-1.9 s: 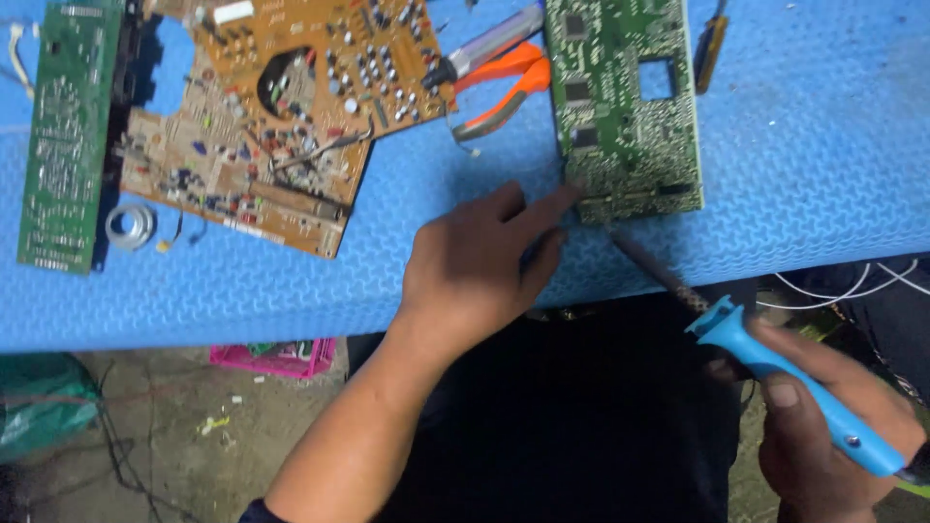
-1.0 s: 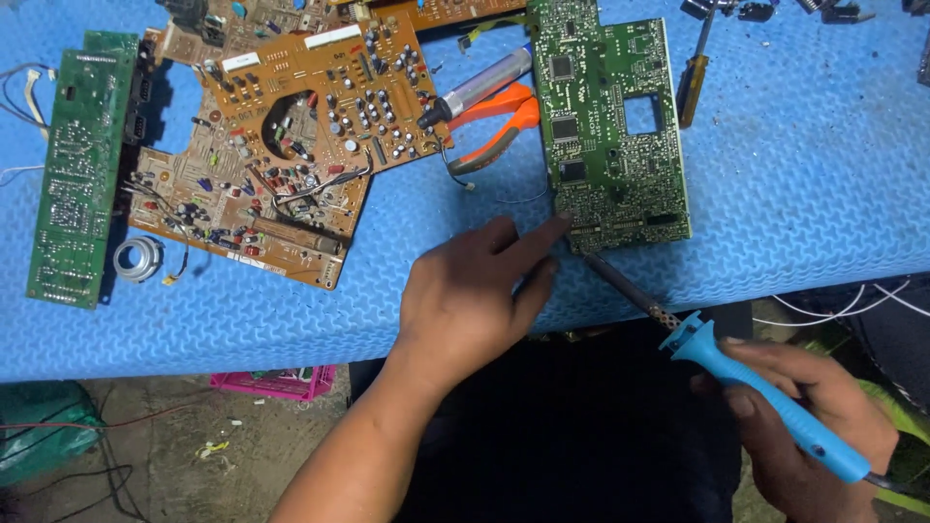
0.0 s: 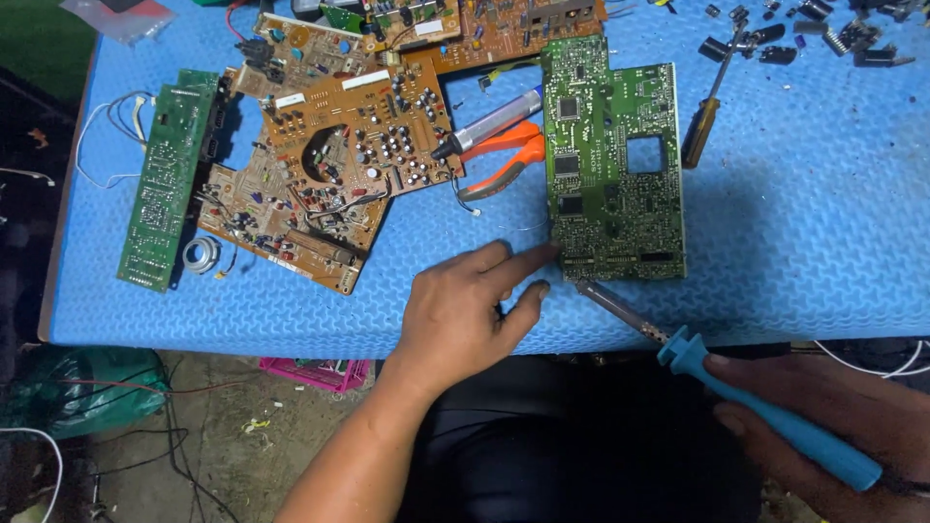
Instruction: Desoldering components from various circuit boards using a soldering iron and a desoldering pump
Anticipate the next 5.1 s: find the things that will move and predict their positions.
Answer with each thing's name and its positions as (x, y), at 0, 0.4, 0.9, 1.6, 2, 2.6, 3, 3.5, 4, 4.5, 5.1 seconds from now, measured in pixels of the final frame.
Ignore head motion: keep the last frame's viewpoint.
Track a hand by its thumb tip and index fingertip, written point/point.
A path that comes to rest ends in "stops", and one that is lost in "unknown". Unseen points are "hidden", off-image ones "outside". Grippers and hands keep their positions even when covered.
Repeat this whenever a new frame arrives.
blue-handled soldering iron: (724, 382) (723, 378) (726, 389) (723, 391) (726, 386) (727, 387) (724, 384) (719, 382) (723, 384) (719, 388) (759, 400)
blue and grey desoldering pump: (494, 122) (494, 122) (518, 111) (359, 32) (388, 120) (449, 163) (414, 173) (497, 189) (505, 195) (554, 230) (455, 204)
left hand: (538, 284)/(556, 245) (407, 195)/(417, 159) (503, 133)/(480, 138) (363, 101)/(351, 72) (398, 153)/(416, 73) (423, 164)/(478, 187) (380, 137)/(435, 171) (512, 181)/(516, 133) (532, 195)/(530, 145) (589, 251)/(595, 214) (462, 189)/(464, 144)
right hand: (734, 421)/(707, 344) (736, 429)/(695, 367) (726, 429)/(705, 363) (726, 436)/(703, 359) (743, 447)/(706, 358) (740, 443)/(702, 348) (745, 444)/(703, 346) (743, 442)/(702, 349) (741, 441)/(704, 346) (730, 441)/(691, 351) (771, 431)/(746, 360)

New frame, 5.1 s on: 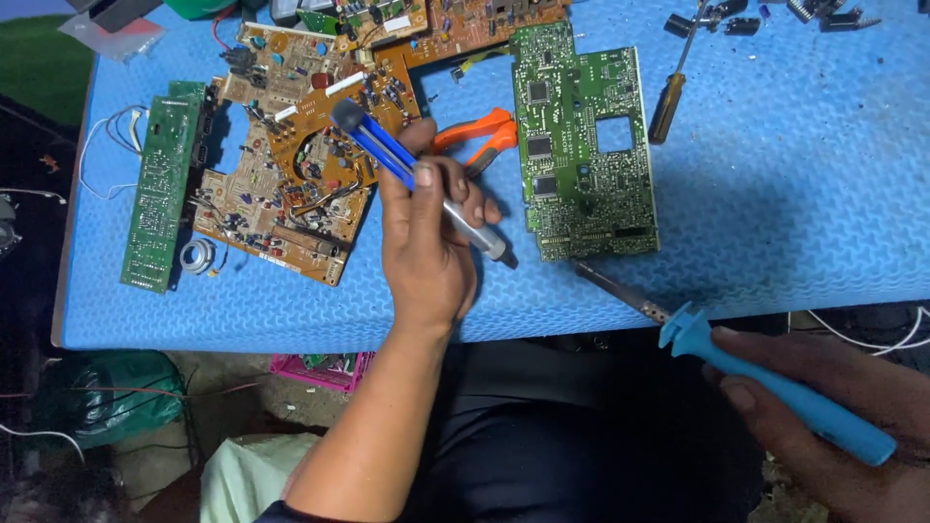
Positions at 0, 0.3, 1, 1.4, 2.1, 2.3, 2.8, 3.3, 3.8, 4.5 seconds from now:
blue-handled soldering iron: (729, 359) (723, 357) (704, 337) (715, 323) (711, 320) (712, 319) (710, 320) stops
blue and grey desoldering pump: (424, 185) (481, 218) (497, 206) (491, 203) (489, 202) (489, 200) (388, 155) (413, 157) (461, 161) (504, 176)
left hand: (429, 169)/(430, 127) (513, 213)/(513, 197) (536, 236)/(519, 170) (533, 231)/(523, 195) (533, 230)/(521, 195) (533, 216)/(518, 189) (285, 108)/(401, 194) (386, 135)/(411, 108) (484, 158)/(454, 94) (536, 181)/(526, 136)
right hand: (741, 388)/(716, 321) (733, 386)/(709, 320) (713, 376)/(699, 315) (730, 359)/(698, 296) (724, 360)/(688, 292) (727, 362)/(687, 290) (724, 366)/(687, 293) (721, 366)/(683, 293) stops

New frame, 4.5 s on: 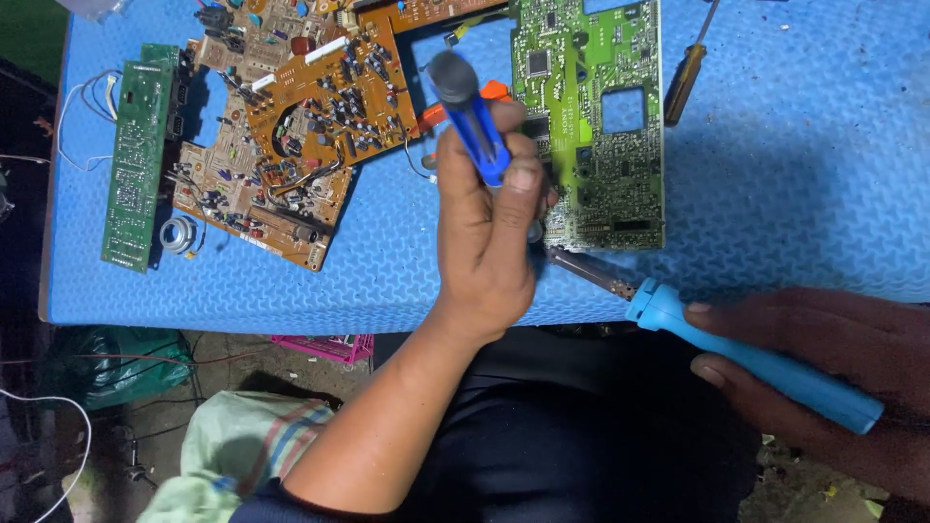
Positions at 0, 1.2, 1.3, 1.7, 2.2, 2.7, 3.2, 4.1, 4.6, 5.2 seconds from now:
blue-handled soldering iron: (709, 333) (744, 338) (742, 338) (730, 343) (715, 354) stops
blue and grey desoldering pump: (494, 163) (494, 163) (493, 161) (494, 160) (496, 161) (500, 157) (492, 160) (400, 155) (428, 132) (475, 140)
left hand: (528, 170)/(521, 117) (539, 191)/(521, 146) (542, 193)/(522, 144) (543, 193)/(523, 141) (546, 193)/(526, 145) (547, 192)/(525, 131) (532, 176)/(527, 130) (290, 93)/(419, 190) (441, 120)/(433, 60) (506, 140)/(482, 61)
right hand: (720, 386)/(686, 305) (757, 366)/(745, 313) (756, 367)/(744, 312) (744, 368)/(730, 314) (731, 399)/(708, 329) (734, 384)/(713, 319) (726, 384)/(709, 321) (723, 383)/(707, 321) stops

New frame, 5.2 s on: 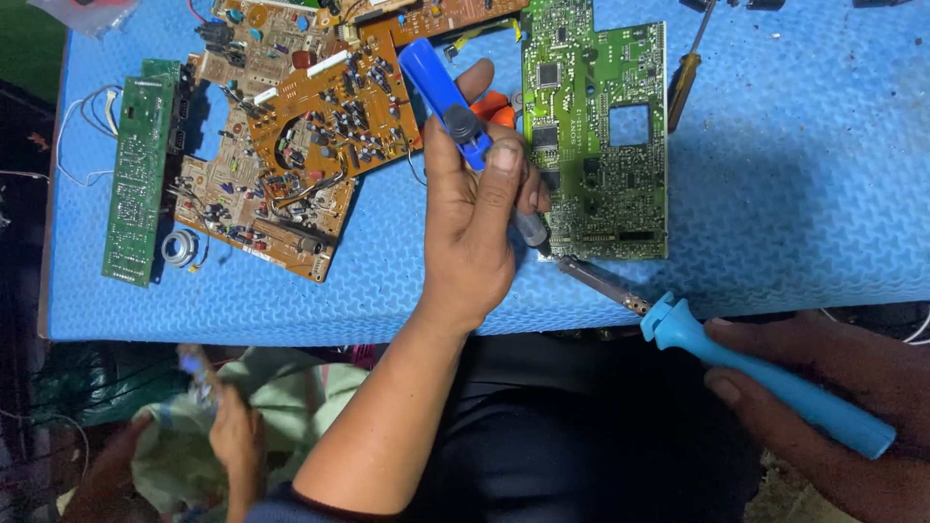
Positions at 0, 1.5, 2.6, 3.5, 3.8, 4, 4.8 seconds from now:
blue-handled soldering iron: (719, 349) hidden (763, 350) (743, 357) (733, 364) stops
blue and grey desoldering pump: (477, 151) (484, 217) (503, 192) (503, 192) (509, 196) stops
left hand: (508, 150)/(482, 75) (523, 231)/(515, 191) (542, 217)/(535, 168) stops

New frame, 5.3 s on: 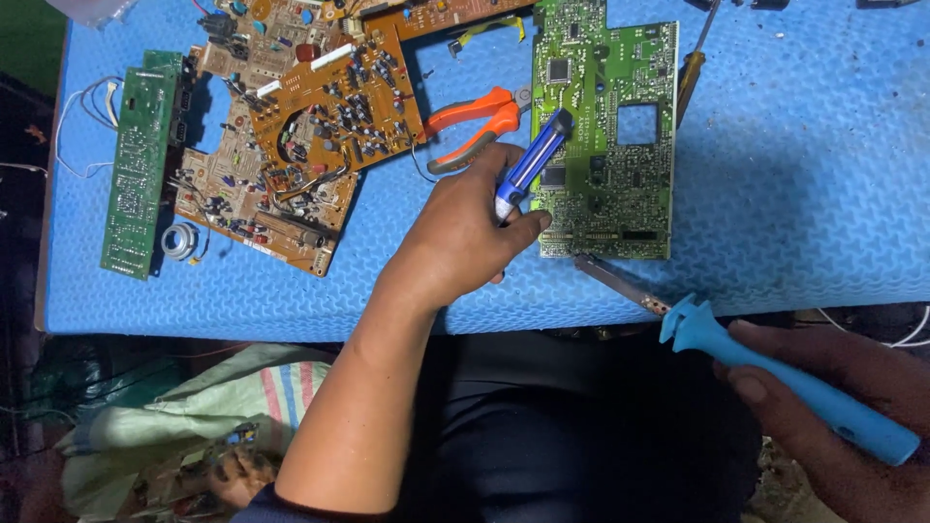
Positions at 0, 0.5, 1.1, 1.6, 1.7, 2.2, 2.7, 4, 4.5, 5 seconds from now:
blue-handled soldering iron: (738, 357) (728, 361) (732, 358) (725, 363) (723, 366) (723, 368) (722, 367) (730, 363) (746, 360) (726, 356)
blue and grey desoldering pump: (510, 190) (510, 191) (443, 122) (451, 144) (462, 152) (420, 174) (447, 145) (469, 160) (440, 161) (442, 166)
left hand: (544, 220)/(533, 175) (546, 219)/(532, 171) (470, 116)/(484, 65) (474, 131)/(475, 106) (488, 142)/(489, 114) (305, 139)/(440, 207) (444, 129)/(448, 87) (495, 152)/(481, 100) (448, 145)/(428, 90) (451, 155)/(435, 100)
right hand: (747, 377)/(737, 324) (749, 412)/(721, 330) (737, 388)/(725, 326) (737, 405)/(711, 336) (733, 415)/(708, 341) (727, 404)/(708, 337) (727, 400)/(711, 333) (736, 397)/(722, 334) (752, 376)/(750, 322) (732, 378)/(726, 321)

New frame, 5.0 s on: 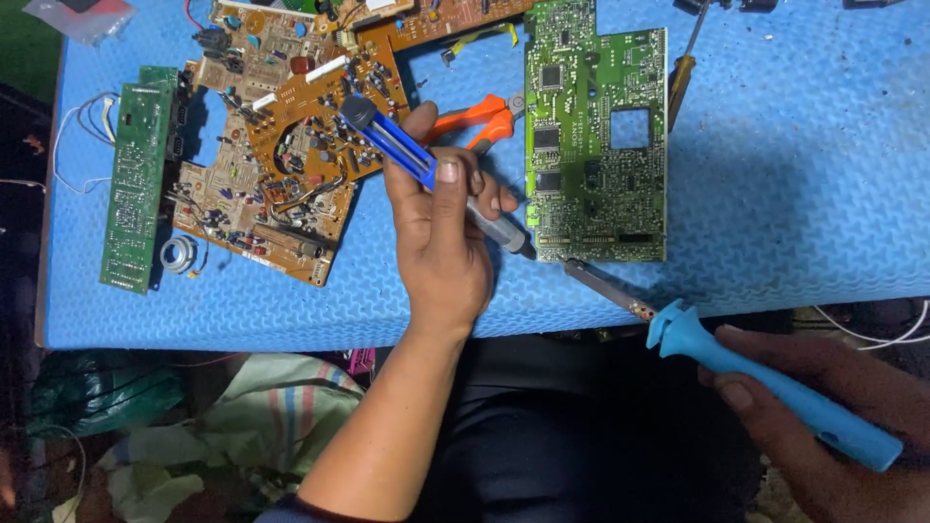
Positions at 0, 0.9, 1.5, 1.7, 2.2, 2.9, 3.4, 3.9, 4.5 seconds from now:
blue-handled soldering iron: (725, 360) (713, 368) (713, 369) (712, 368) (713, 368) (714, 370) (713, 370) (712, 368) (766, 377)
blue and grey desoldering pump: (437, 177) (439, 169) (447, 163) (461, 165) (382, 166) (483, 164) (493, 168) (501, 171) (420, 146)
left hand: (446, 166)/(429, 111) (452, 162)/(429, 100) (465, 156)/(446, 95) (487, 161)/(459, 94) (346, 134)/(396, 143) (515, 165)/(471, 80) (529, 169)/(486, 84) (534, 179)/(514, 109) (465, 137)/(433, 77)
right hand: (732, 382)/(724, 325) (716, 401)/(705, 335) (729, 469)/(683, 385) (725, 455)/(694, 359) (701, 350)/(682, 259) (697, 338)/(680, 248) (708, 329)/(692, 250) (712, 320)/(697, 249) (767, 399)/(770, 341)

